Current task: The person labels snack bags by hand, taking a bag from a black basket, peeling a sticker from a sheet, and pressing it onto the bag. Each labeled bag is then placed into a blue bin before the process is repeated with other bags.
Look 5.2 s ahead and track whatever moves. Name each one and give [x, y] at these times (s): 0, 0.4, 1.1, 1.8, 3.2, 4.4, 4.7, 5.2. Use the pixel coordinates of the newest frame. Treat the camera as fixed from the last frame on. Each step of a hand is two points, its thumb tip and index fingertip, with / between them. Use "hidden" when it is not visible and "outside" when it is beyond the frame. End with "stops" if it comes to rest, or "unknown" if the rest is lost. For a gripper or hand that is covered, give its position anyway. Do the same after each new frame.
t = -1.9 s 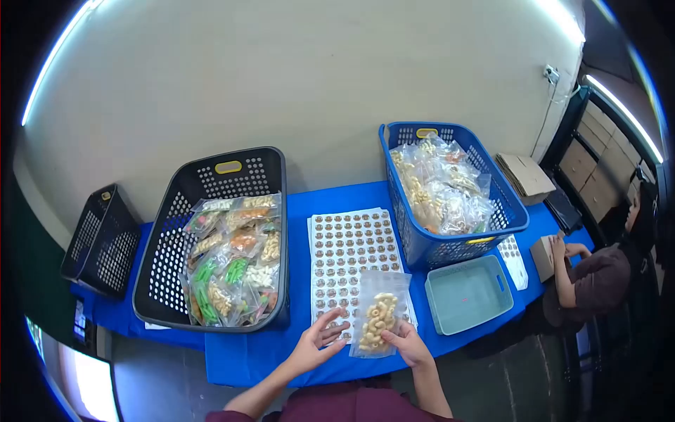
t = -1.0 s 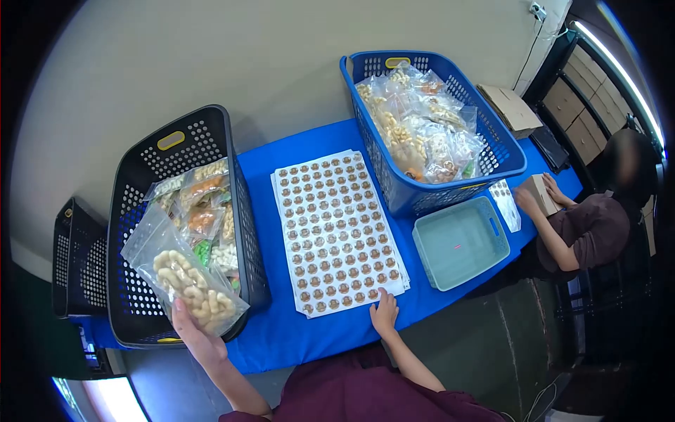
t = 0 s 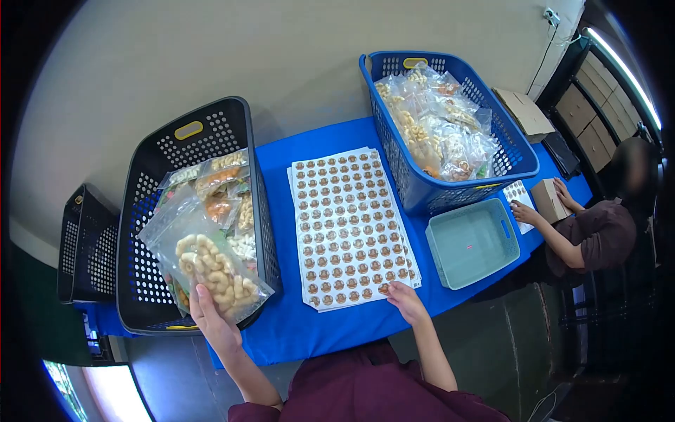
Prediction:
clear bag of pale curled snacks: [206, 264] [296, 273] [325, 294] [319, 299] [408, 271] [493, 250] [507, 250] [500, 246]
round brown sticker: [384, 289] [374, 311] [331, 311] [328, 309] [409, 280] [493, 256] [509, 258] [501, 252]
left hand: [197, 287]/[198, 269] [280, 297]/[286, 282] [314, 317]/[321, 296] [322, 314]/[322, 295] [401, 288]/[399, 272] [493, 267]/[484, 259] [508, 267]/[499, 258] [500, 248]/[492, 244]
right hand: [390, 288]/[385, 285] [380, 307]/[385, 287] [343, 310]/[354, 295] [337, 310]/[348, 297] [422, 268]/[415, 265] [497, 251]/[494, 246] [517, 247]/[509, 246] [510, 243]/[502, 241]

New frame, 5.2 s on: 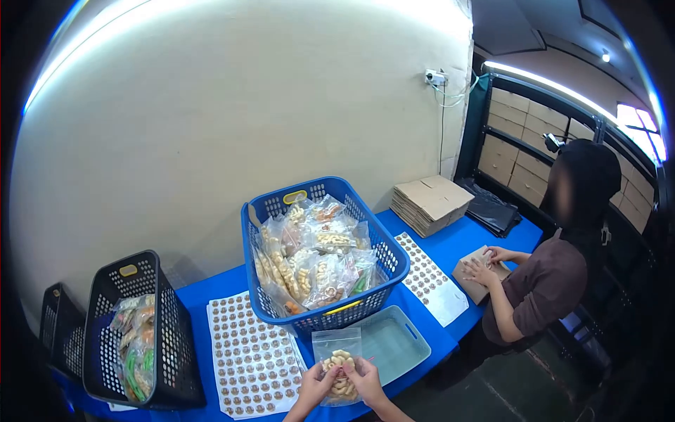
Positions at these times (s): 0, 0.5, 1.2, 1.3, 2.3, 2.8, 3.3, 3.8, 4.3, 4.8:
clear bag of pale curled snacks: [339, 366] [344, 366] [334, 362] [332, 362] [306, 349] [297, 362] [307, 371] [302, 375] [283, 396] [234, 396]
round brown sticker: [340, 371] [343, 373] [336, 368] [333, 368] [308, 356] [299, 367] [312, 377] [305, 383] hidden hidden
left hand: [337, 368]/[337, 364] [341, 370]/[341, 362] [335, 376]/[332, 365] [333, 377]/[330, 366] [308, 363]/[301, 355] [289, 366]/[291, 364] [287, 360]/[289, 356] [272, 358]/[280, 360] [276, 379]/[276, 378] [209, 375]/[216, 382]
right hand: [345, 363]/[341, 361] [349, 366]/[348, 361] [335, 359]/[337, 360] [332, 358]/[334, 359] [308, 349]/[306, 346] [297, 376]/[293, 357] [315, 380]/[314, 368] [309, 388]/[310, 373] [284, 382]/[290, 380] [257, 405]/[264, 401]

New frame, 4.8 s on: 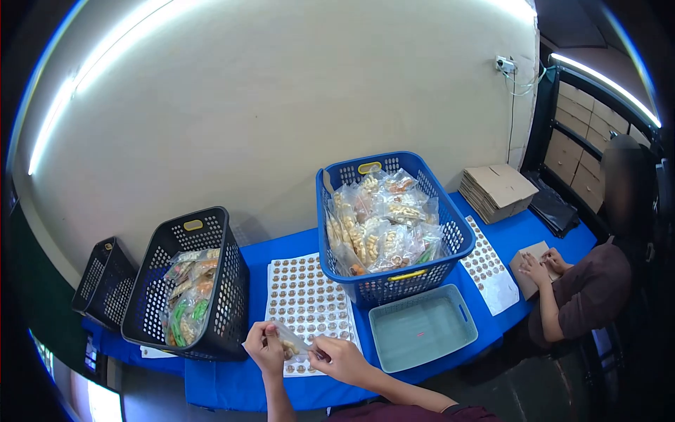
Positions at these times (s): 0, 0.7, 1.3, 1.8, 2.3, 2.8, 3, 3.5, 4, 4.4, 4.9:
clear bag of pale curled snacks: [290, 345] [335, 371] [339, 351] [244, 346] [337, 356] [337, 351] [362, 331] [373, 314] [383, 259] [377, 246] [377, 246]
round brown sticker: hidden hidden hidden hidden hidden [346, 357] [366, 333] [375, 319] [383, 260] [377, 245] [377, 245]
left hand: [270, 322]/[274, 330] [340, 341]/[343, 332] [322, 334]/[325, 344] [208, 336]/[218, 330] [302, 324]/[316, 337] [337, 320]/[347, 329] [336, 322]/[356, 319] [362, 345]/[362, 344] [371, 292]/[369, 290] unknown
right hand: [310, 356]/[318, 353] [348, 365]/[352, 360] [346, 360]/[357, 361] [355, 374]/[367, 377] [353, 358]/[348, 351] [357, 381]/[347, 372] [371, 359]/[365, 353] [383, 347]/[381, 353] [398, 295]/[396, 304] [547, 234]/[525, 204] unknown

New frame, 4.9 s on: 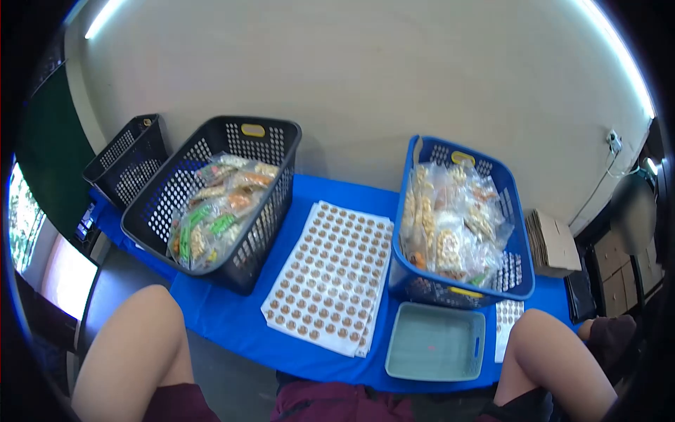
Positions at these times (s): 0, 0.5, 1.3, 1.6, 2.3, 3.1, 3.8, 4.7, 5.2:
clear bag of pale curled snacks: [264, 170] [264, 170] [264, 170] [265, 166] [190, 159] [204, 247] [163, 220] [167, 228] [318, 290]
round brown sticker: [314, 334] [314, 334] [314, 334] [314, 334] [314, 334] [314, 334] [314, 334] [330, 341] [376, 329]

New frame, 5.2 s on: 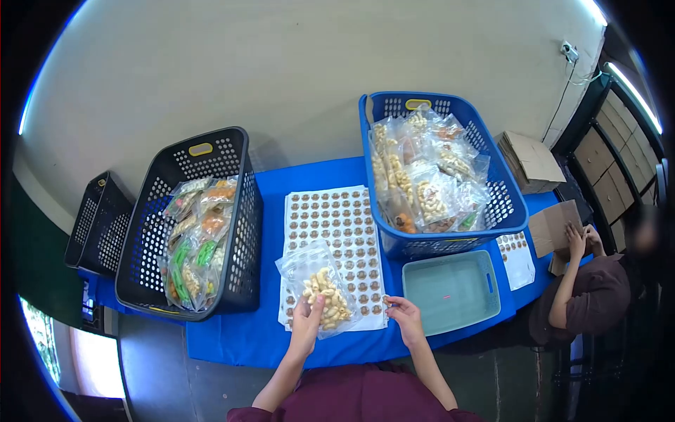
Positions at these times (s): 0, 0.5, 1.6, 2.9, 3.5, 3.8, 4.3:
clear bag of pale curled snacks: [317, 290] [373, 294] [385, 282] [381, 284] [396, 285] [395, 290] [388, 285]
round brown sticker: [387, 302] [405, 307] [390, 289] [382, 292] [399, 294] [398, 298] [391, 291]
left hand: [319, 297]/[319, 288] [366, 301]/[367, 289] [389, 296]/[381, 281] [373, 291]/[374, 287] [398, 300]/[392, 280] [397, 305]/[389, 286] [387, 296]/[381, 280]
right hand: [389, 309]/[388, 301] [416, 305]/[415, 300] [398, 288]/[409, 279] [388, 297]/[389, 278] [408, 293]/[405, 280] [404, 293]/[402, 285] [395, 297]/[393, 279]

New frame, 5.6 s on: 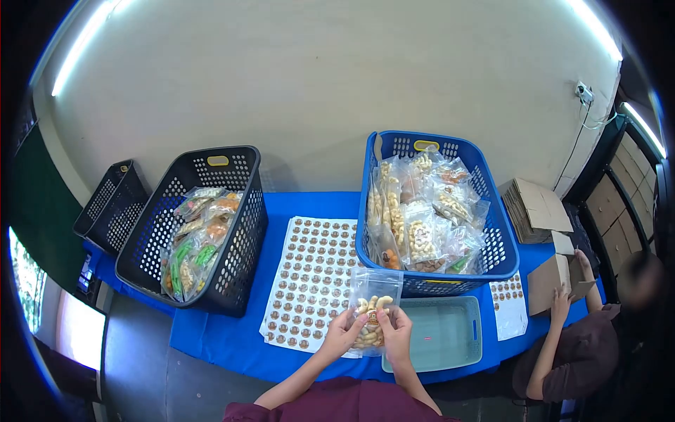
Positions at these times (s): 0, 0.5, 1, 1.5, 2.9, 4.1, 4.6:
clear bag of pale curled snacks: [373, 312] [364, 312] [367, 315] [352, 316] [352, 299] [346, 314] [321, 299]
round brown sticker: [372, 318] [364, 318] [366, 323] [350, 325] hidden hidden hidden
left hand: [364, 318]/[363, 309] [360, 313]/[360, 308] [363, 322]/[363, 311] [333, 293]/[339, 294] [343, 315]/[342, 299] [343, 291]/[342, 295] [312, 268]/[319, 277]
right hand: [378, 313]/[378, 308] [363, 325]/[368, 308] [369, 317]/[370, 310] [355, 325]/[361, 313] [348, 312]/[350, 313] [348, 307]/[355, 310] [330, 309]/[338, 312]

